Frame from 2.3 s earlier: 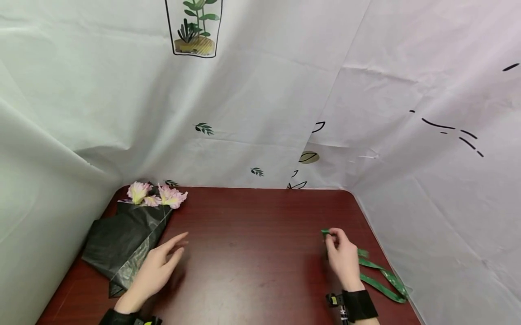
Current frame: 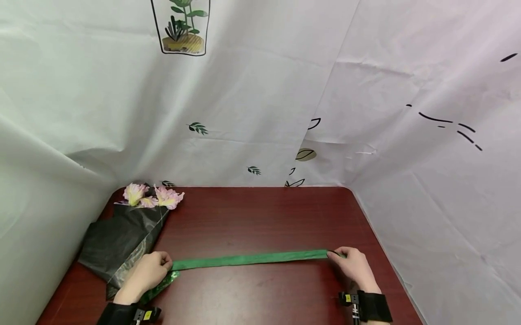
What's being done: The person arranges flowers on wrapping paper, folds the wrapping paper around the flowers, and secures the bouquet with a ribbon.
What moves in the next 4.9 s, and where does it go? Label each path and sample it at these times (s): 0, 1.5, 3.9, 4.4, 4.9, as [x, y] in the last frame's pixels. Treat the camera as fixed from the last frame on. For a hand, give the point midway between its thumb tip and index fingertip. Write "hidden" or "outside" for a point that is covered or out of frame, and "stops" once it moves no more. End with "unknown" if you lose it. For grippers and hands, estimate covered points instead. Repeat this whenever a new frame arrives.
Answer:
flower bouquet in black wrapping paper: [133, 236] [133, 236] hidden [207, 209] [246, 208]
left hand: [169, 270] [172, 256] unknown
right hand: [332, 258] [333, 255] [297, 249] [249, 235] [239, 226]

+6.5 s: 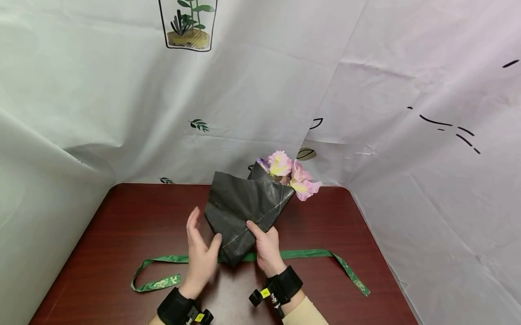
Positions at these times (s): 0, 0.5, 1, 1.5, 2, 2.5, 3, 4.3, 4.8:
flower bouquet in black wrapping paper: [253, 208] [254, 207] [256, 209] [255, 209] [253, 208] [249, 209] [249, 216] [252, 232] [250, 232]
left hand: [214, 223] [239, 209] [238, 205] [233, 201] [237, 220] [234, 227] [236, 233] [235, 230] [232, 230]
right hand: [249, 220] [239, 225] [239, 228] [239, 229] [241, 227] [243, 222] [246, 224] [256, 233] [259, 231]

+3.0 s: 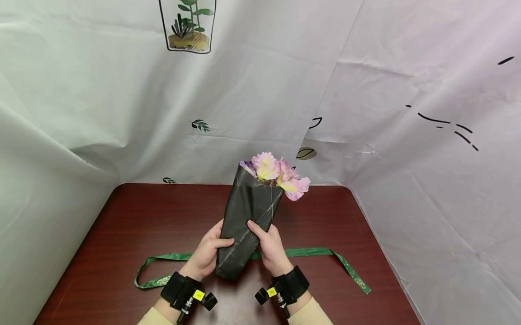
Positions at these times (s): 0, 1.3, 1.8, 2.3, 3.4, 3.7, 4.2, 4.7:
flower bouquet in black wrapping paper: [251, 212] [255, 229] [253, 229] [252, 227] [254, 234] stops
left hand: [238, 230] [238, 227] [234, 227] [235, 225] [244, 237] [254, 248] stops
right hand: [248, 221] [258, 230] [261, 227] [265, 226] [267, 233] [265, 232] [261, 237] [262, 236]

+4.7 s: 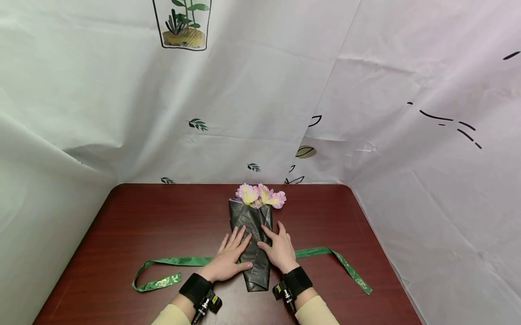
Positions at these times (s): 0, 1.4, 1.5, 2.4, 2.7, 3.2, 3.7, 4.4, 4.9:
green ribbon: [204, 261] [234, 260] [234, 259] [236, 252] [235, 247] [261, 226] [263, 223] [262, 239] [260, 236]
left hand: [253, 251] [193, 259] [195, 253] [221, 236] [227, 224] [259, 222] [263, 229] [261, 237] [257, 234]
right hand: [261, 237] [300, 259] [299, 256] [289, 229] [286, 221] [266, 223] [267, 218] [262, 225] [268, 235]

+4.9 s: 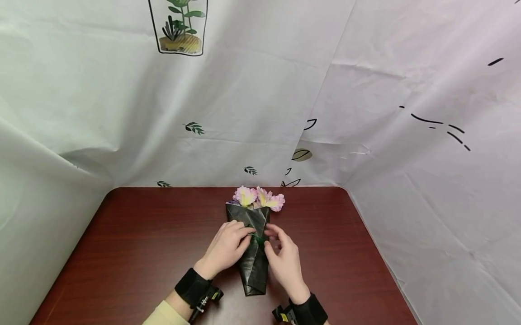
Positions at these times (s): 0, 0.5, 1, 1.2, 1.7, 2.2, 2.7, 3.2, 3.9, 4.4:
green ribbon: [257, 238] [261, 238] [258, 243] [255, 243] [254, 246] [254, 247] [251, 255] [253, 253] [252, 259] [251, 260]
left hand: [254, 236] [255, 240] [258, 244] [259, 245] [255, 250] [247, 249] [236, 255] [244, 254] [236, 259] [238, 259]
right hand: [266, 237] [254, 251] [249, 248] [248, 254] [262, 258] [274, 255] [273, 259] [265, 255] [271, 258] [267, 263]

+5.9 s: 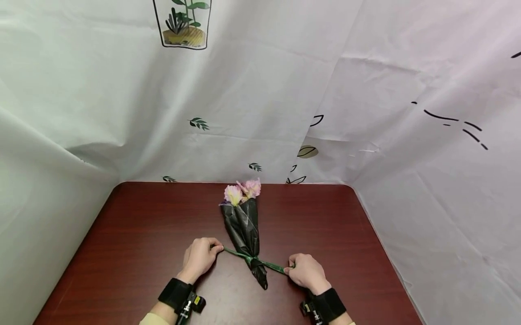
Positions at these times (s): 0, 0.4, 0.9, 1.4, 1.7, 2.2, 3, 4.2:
green ribbon: [253, 261] [250, 256] [246, 256] [246, 256] [246, 256] [246, 256] [245, 256] [245, 251]
left hand: [223, 251] [225, 245] [222, 256] [229, 252] [232, 247] [237, 240] [236, 243] [238, 252]
right hand: [291, 275] [280, 276] [278, 270] [274, 271] [274, 271] [273, 271] [274, 272] [239, 229]

